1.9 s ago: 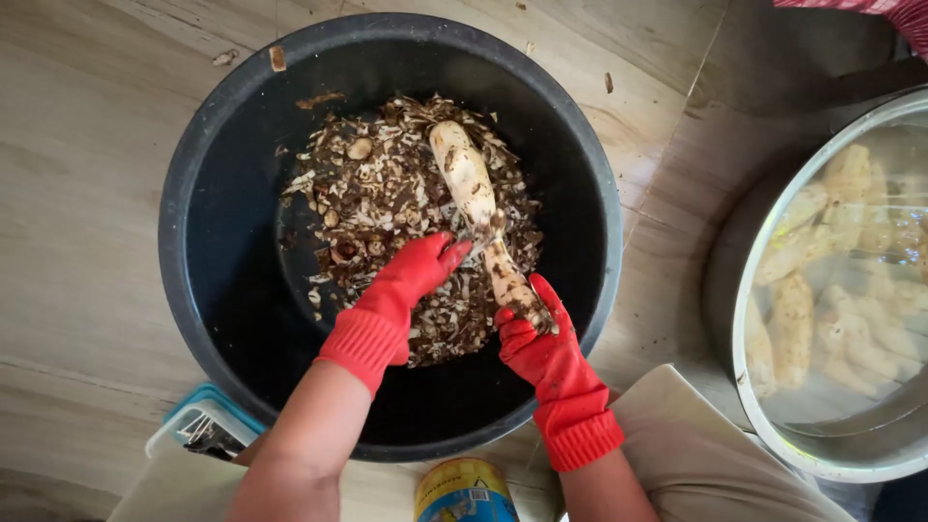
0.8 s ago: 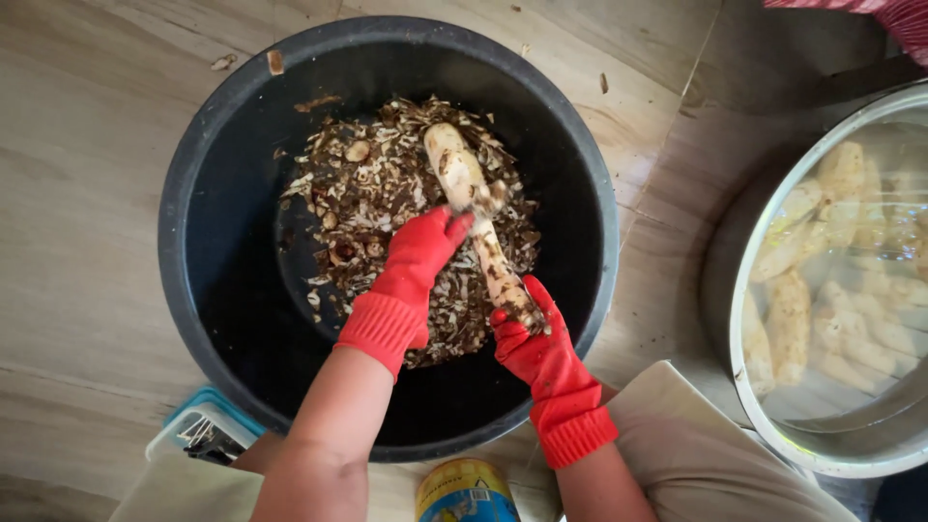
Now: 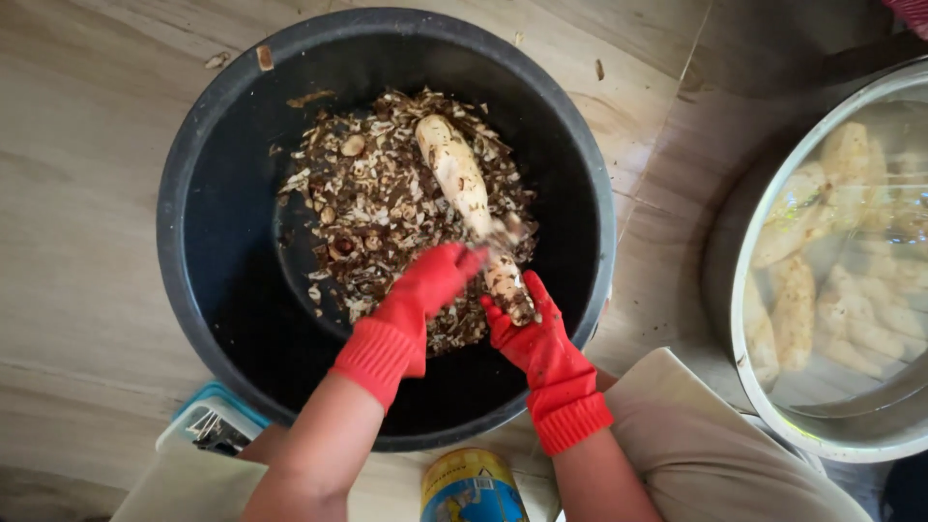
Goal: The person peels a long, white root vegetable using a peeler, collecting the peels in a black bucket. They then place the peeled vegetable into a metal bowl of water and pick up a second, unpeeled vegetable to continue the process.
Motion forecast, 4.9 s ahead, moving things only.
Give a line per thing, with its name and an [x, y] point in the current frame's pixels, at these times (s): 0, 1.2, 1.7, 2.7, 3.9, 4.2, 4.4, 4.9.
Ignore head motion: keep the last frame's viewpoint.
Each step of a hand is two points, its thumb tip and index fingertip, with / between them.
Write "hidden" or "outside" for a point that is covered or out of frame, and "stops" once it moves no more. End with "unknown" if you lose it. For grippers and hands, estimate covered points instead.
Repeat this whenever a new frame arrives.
long white root vegetable: [473, 210] [471, 221] [466, 218] [469, 215] [485, 200] [491, 202] [493, 203] [495, 214]
metal peeler with yellow handle: [484, 246] [498, 334] [487, 326] [479, 270] [498, 288] [501, 234] [500, 229] [496, 299]
left hand: [487, 258]/[478, 281] [497, 334]/[483, 340] [483, 325]/[471, 336] [485, 264]/[479, 296] [492, 291]/[487, 325] [491, 226]/[489, 249] [485, 232]/[490, 256] [477, 305]/[478, 304]
right hand: [529, 273]/[499, 290] [471, 297]/[489, 285] [478, 305]/[475, 288] [523, 270]/[504, 273] [532, 256]/[509, 257] [537, 244]/[503, 252] [540, 232]/[504, 255] [559, 227]/[526, 228]

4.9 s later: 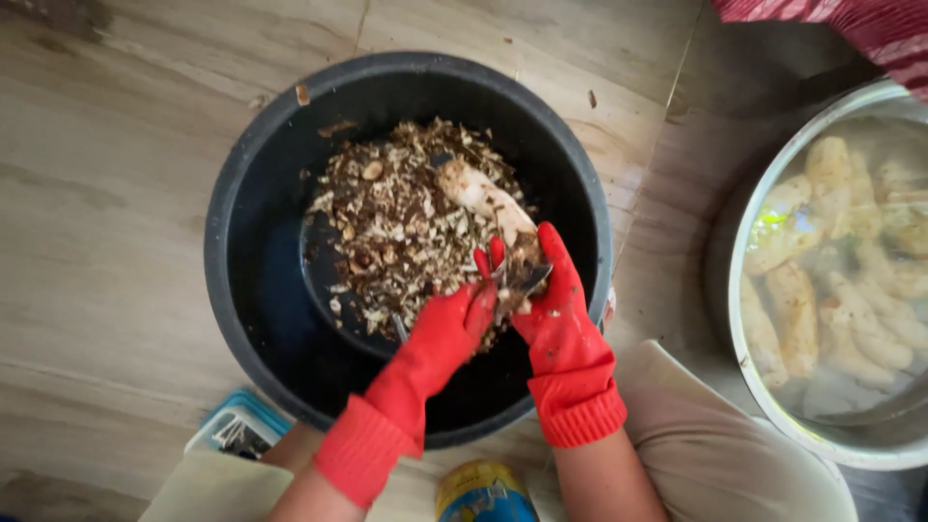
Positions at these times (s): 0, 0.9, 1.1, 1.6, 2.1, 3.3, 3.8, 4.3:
long white root vegetable: [502, 212] [511, 205] [516, 204] [499, 205] [496, 205] [489, 201] [466, 210] [461, 207]
metal peeler with yellow handle: [505, 291] [509, 252] [525, 272] [507, 254] [504, 233] [498, 289] [471, 221] [463, 222]
left hand: [487, 295]/[488, 299] [493, 251]/[501, 275] [523, 270]/[519, 304] [499, 247]/[490, 278] [501, 247]/[489, 280] [490, 263]/[474, 281] [460, 210]/[448, 241] [450, 210]/[431, 227]
right hand: [559, 221]/[530, 225] [567, 233]/[545, 232] [561, 223]/[536, 221] [553, 230]/[541, 223] [482, 285]/[531, 231] [523, 218]/[499, 206] [507, 220]/[478, 223] [503, 228]/[471, 228]

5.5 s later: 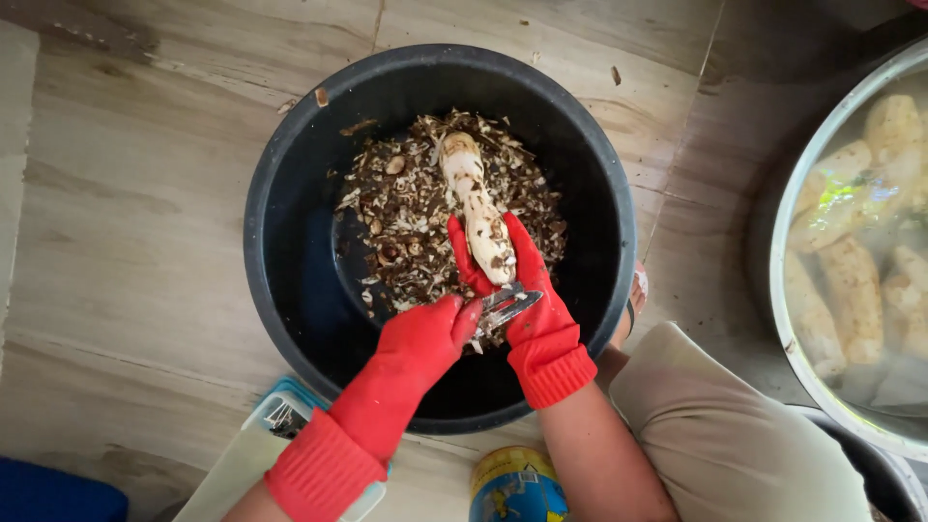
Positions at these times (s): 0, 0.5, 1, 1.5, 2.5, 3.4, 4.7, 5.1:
long white root vegetable: [477, 207] [457, 209] [454, 216] [460, 215] [450, 209] [471, 225] [478, 218] [478, 216]
metal peeler with yellow handle: [487, 307] [471, 273] [462, 269] [474, 315] [474, 291] [449, 188] [489, 257] [488, 267]
left hand: [477, 308]/[459, 315] [460, 267]/[446, 287] [450, 258]/[432, 279] [468, 310]/[444, 326] [457, 281]/[433, 259] [438, 189]/[422, 200] [481, 253]/[476, 279] [477, 263]/[466, 290]
right hand: [510, 212]/[471, 209] [495, 226]/[475, 239] [495, 233]/[479, 239] [479, 202]/[462, 232] [476, 229]/[447, 244] [508, 250]/[465, 267] [520, 253]/[490, 274] [522, 250]/[492, 267]

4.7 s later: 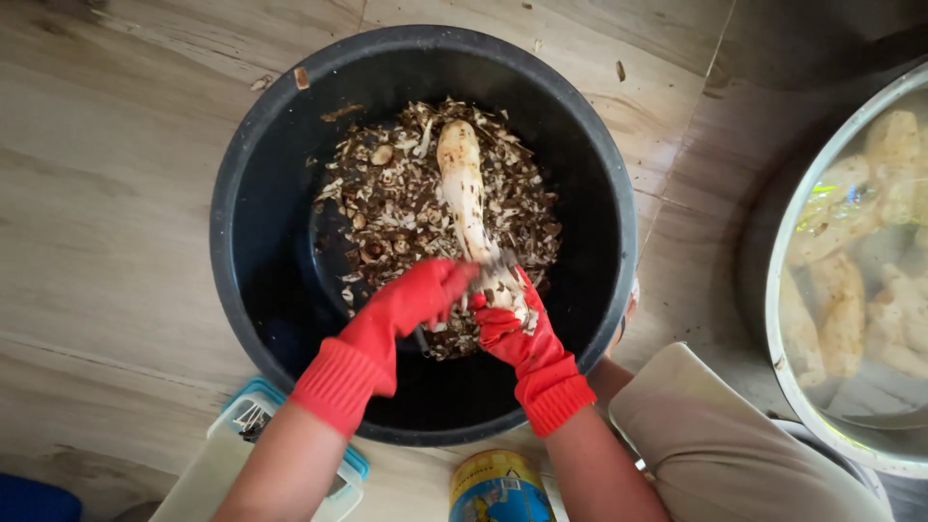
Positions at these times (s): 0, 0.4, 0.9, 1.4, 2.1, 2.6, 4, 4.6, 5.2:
long white root vegetable: [470, 225] [470, 224] [463, 231] [458, 227] [460, 224] [467, 220] [467, 207] [456, 230] [483, 312]
metal peeler with yellow handle: [481, 270] [480, 280] [466, 211] [452, 194] [483, 291] [479, 257] [492, 298] [437, 245] [449, 345]
left hand: [474, 267]/[467, 292] [470, 276]/[456, 304] [465, 221]/[448, 229] [452, 184]/[433, 196] [474, 283]/[457, 310] [471, 253]/[462, 278] [482, 288]/[479, 305] [473, 238]/[448, 237] [512, 359]/[492, 323]
right hand: [513, 264]/[482, 287] [515, 261]/[485, 280] [499, 273]/[472, 294] [504, 267]/[473, 293] [505, 270]/[482, 302] [509, 270]/[498, 302] [514, 279]/[513, 302] [483, 284]/[467, 299] [464, 284]/[467, 253]

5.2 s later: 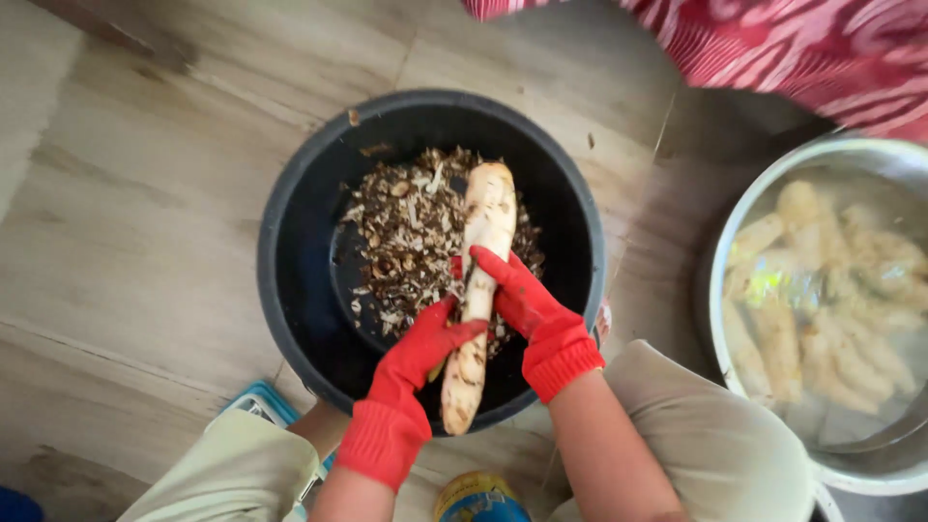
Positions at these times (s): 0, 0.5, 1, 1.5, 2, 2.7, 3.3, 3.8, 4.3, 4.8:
long white root vegetable: [480, 287] [505, 319] [502, 317] [518, 290] [510, 282] [511, 311] [504, 285] [521, 300] [533, 307] [528, 254]
metal peeler with yellow handle: [451, 319] [443, 309] [384, 211] [487, 290] [464, 337] [462, 382] [467, 328] [439, 324] [486, 481] [508, 504]
left hand: [502, 324]/[485, 307] [466, 341]/[418, 261] [395, 238]/[364, 220] [465, 337]/[476, 278] [439, 361]/[474, 281] [479, 417]/[463, 298] [487, 364]/[449, 276] [440, 363]/[427, 308] [500, 512]/[471, 403] outside/[505, 375]
right hand: [469, 254]/[470, 242] [454, 307]/[499, 245] [415, 334]/[486, 236] [451, 325]/[491, 230] [452, 320]/[498, 227] [472, 343]/[483, 266] [488, 313]/[496, 255] [485, 321]/[500, 257] [483, 325]/[538, 248] [497, 269]/[501, 227]

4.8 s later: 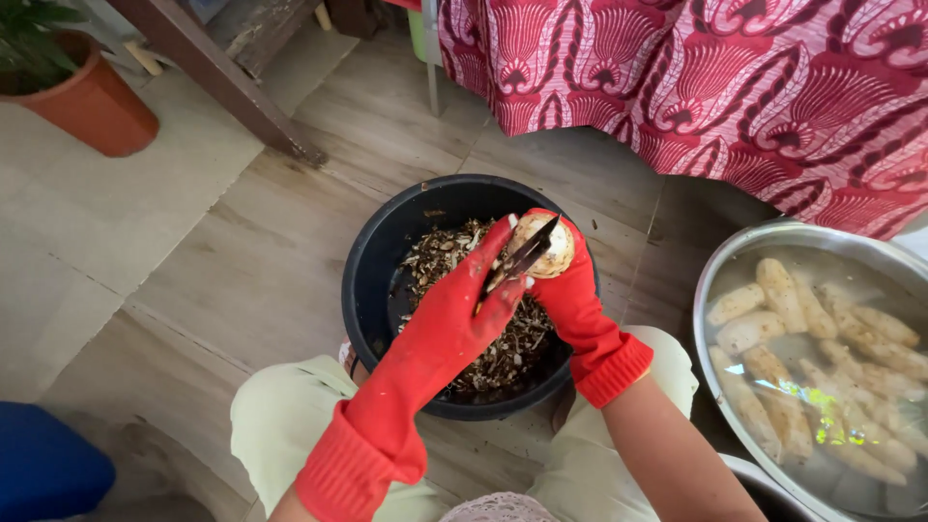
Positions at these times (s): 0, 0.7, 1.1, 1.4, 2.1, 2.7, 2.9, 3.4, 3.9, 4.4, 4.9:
long white root vegetable: [542, 249] [578, 224] [575, 193] [515, 242] [503, 267] [507, 267] [500, 272] [494, 272] [492, 274] [490, 274] [505, 269]
metal peeler with yellow handle: [509, 265] [415, 247] [422, 254] [397, 222] [454, 215] [437, 175] [433, 179] [439, 189] [453, 222] [460, 205] [460, 209]
left hand: [523, 271]/[513, 216] [437, 238]/[414, 229] [436, 202]/[435, 204] [402, 164]/[400, 169] [456, 214]/[455, 228] [424, 168]/[429, 179] [420, 167]/[430, 183] [429, 186]/[433, 195] [445, 220]/[444, 227] [456, 195]/[453, 214] [454, 200]/[461, 220]
right hand: [520, 259]/[524, 229] [591, 210]/[598, 185] [672, 196]/[607, 168] [558, 201]/[515, 201] [506, 281]/[494, 241] [512, 287]/[498, 245] [502, 294]/[492, 247] [492, 292]/[483, 249] [484, 293]/[485, 246] [474, 294]/[488, 243] [504, 269]/[498, 244]

